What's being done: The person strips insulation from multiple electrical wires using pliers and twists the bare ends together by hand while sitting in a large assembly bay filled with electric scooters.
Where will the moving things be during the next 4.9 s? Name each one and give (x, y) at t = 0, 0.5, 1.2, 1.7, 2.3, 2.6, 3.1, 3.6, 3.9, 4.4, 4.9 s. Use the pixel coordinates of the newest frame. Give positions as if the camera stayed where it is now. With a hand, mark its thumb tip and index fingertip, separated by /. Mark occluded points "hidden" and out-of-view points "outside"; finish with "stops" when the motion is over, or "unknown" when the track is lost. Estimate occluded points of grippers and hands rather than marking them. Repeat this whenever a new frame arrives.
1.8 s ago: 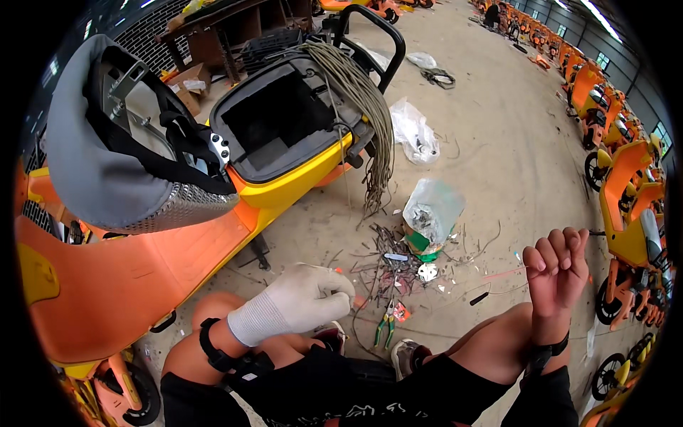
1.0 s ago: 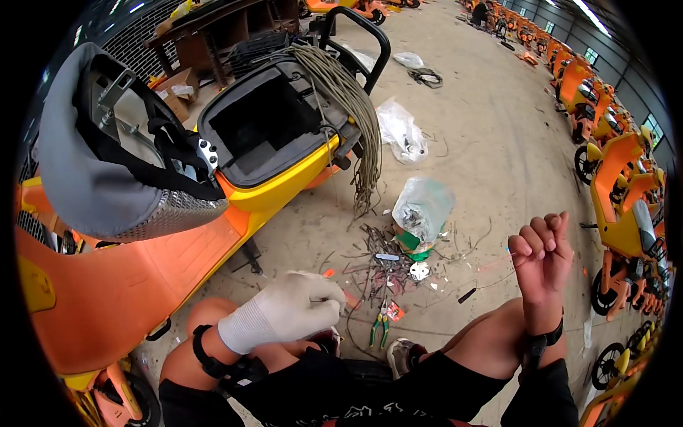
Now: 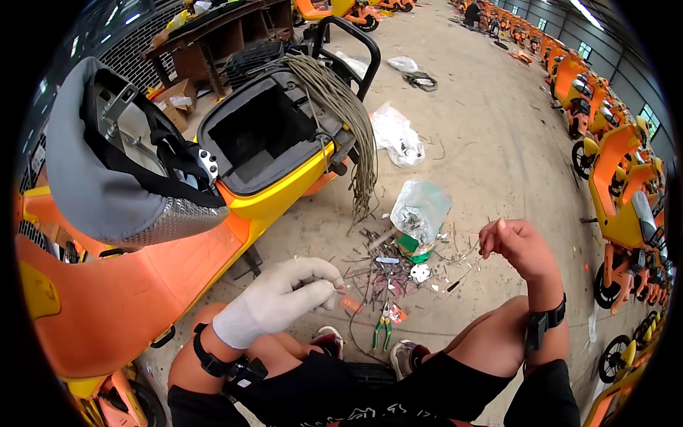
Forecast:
thin red and white wires: (411, 275) (378, 300) (378, 280) (392, 315) (390, 307) (381, 317) (396, 323) (399, 317) stops
left hand: (326, 290)/(336, 291) (361, 315)/(369, 318) (357, 286)/(361, 290) (368, 319)/(378, 318) (365, 303)/(376, 312) (372, 309)/(381, 318) (382, 325)/(388, 332) (381, 323)/(387, 324) (380, 320)/(386, 321) (382, 324)/(389, 326) (380, 321)/(392, 320)
right hand: (498, 220)/(486, 248) (412, 337)/(385, 280) (499, 282)/(446, 268) (412, 323)/(412, 318) (424, 310)/(426, 311) (425, 311)/(429, 311) (417, 321)/(421, 320) (415, 323)/(416, 321) (416, 321)/(416, 320) (417, 325)/(414, 321) (417, 328)/(418, 323)

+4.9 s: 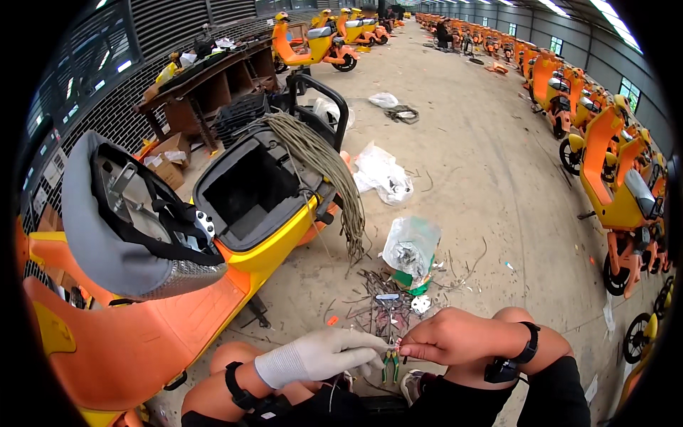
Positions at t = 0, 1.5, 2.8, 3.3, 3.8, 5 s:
thin red and white wires: (392, 348) (389, 353) (382, 337) (390, 358) (403, 371) (410, 348)
left hand: (370, 353)/(384, 352) (370, 362)/(375, 364) (371, 348)/(369, 344) (379, 360)/(373, 359) (384, 382)/(382, 373) (401, 334)/(402, 347)
right hand: (405, 357)/(408, 353) (403, 358)/(409, 355) (391, 343)/(408, 336) (404, 364)/(412, 356) (422, 384)/(437, 377) (416, 353)/(427, 347)

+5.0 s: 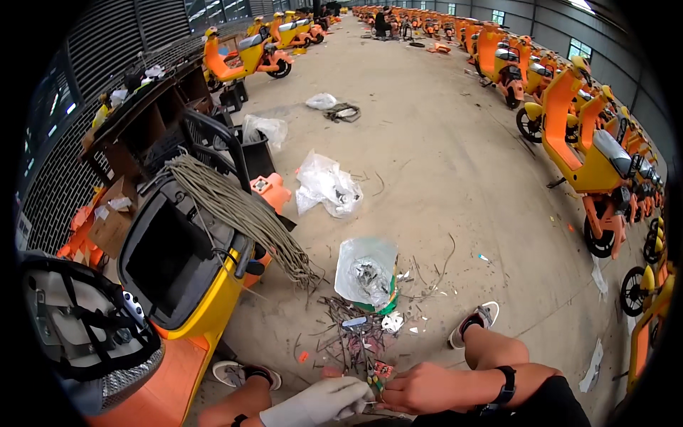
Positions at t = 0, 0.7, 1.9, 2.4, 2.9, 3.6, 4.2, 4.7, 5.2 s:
thin red and white wires: (376, 402) (380, 414) (374, 426) hidden hidden hidden outside outside outside
left hand: (362, 390)/(368, 402) outside outside outside outside outside outside outside outside
right hand: (383, 408)/(395, 398) outside/(399, 424) outside/(403, 422) outside outside outside outside outside outside/(419, 423)

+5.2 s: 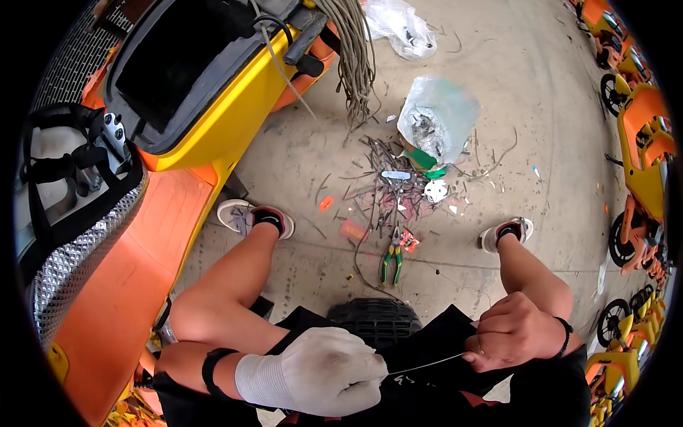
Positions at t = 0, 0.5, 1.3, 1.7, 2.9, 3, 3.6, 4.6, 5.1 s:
thin red and white wires: (422, 366) (426, 358) (460, 342) (454, 353) (445, 356) (445, 356) (437, 364) (426, 356) (428, 351)
left hand: (372, 382)/(368, 379) (360, 377)/(359, 377) (385, 317)/(395, 260) (431, 358)/(429, 344) (390, 367)/(386, 367) (388, 369)/(384, 369) (366, 381)/(367, 382) (341, 379)/(341, 378) (340, 370)/(340, 370)
right hand: (464, 353)/(477, 348) (481, 341)/(497, 338) (485, 334)/(501, 332) (473, 343)/(487, 341) (487, 350)/(504, 352) (487, 350)/(505, 353) (484, 355)/(494, 356) (489, 336)/(506, 339) (500, 331)/(511, 334)

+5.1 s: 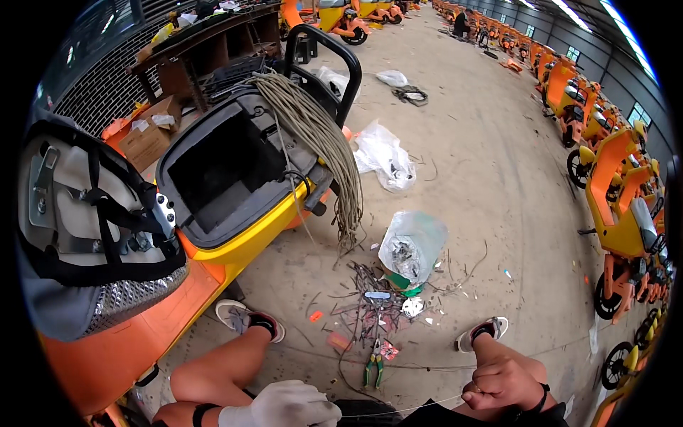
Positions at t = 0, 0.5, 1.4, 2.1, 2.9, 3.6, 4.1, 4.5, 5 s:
thin red and white wires: (402, 410) (409, 401) (414, 339) (422, 357) (407, 360) (397, 352) (423, 344) (431, 361) (432, 360)
left hand: (332, 423)/(332, 421) (326, 409)/(326, 410) (376, 342)/(374, 330) (410, 368)/(419, 330) (396, 366)/(394, 359) (363, 346)/(360, 343) (342, 308)/(341, 300) (416, 372)/(419, 360) (403, 371)/(412, 375)
right hand: (465, 394)/(476, 395) (482, 383)/(499, 382) (453, 343)/(459, 351) (432, 362)/(444, 365) (444, 371)/(422, 365) (429, 366)/(438, 379) (430, 353)/(419, 380) (462, 314)/(441, 337) (485, 293)/(453, 298)

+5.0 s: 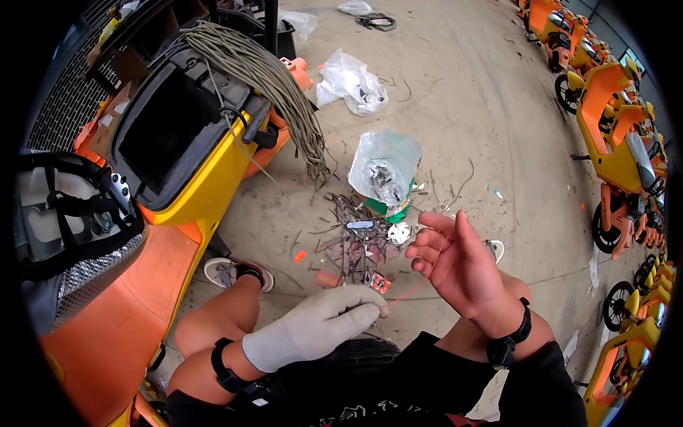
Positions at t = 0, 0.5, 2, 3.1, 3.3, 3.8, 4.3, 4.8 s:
green and yellow handled pliers: (367, 278) (367, 278) (367, 278) (367, 278) (369, 281) (371, 285) (372, 286) (405, 255)
thin red and white wires: (403, 296) (396, 297) (366, 272) (372, 283) (372, 305) (287, 277) (290, 236) (308, 212)
left hand: (371, 311)/(385, 314) (359, 309)/(373, 310) (309, 285)/(313, 284) (336, 311)/(343, 314) (336, 312)/(342, 322) (267, 300)/(294, 273) (273, 262)/(289, 226) (305, 225)/(323, 243)
right hand: (461, 212)/(421, 219) (427, 273)/(424, 279) (424, 276)/(420, 257) (405, 256)/(402, 248) (402, 245)/(400, 232) (380, 302)/(393, 296) (364, 305)/(372, 303) (405, 255)/(413, 258)

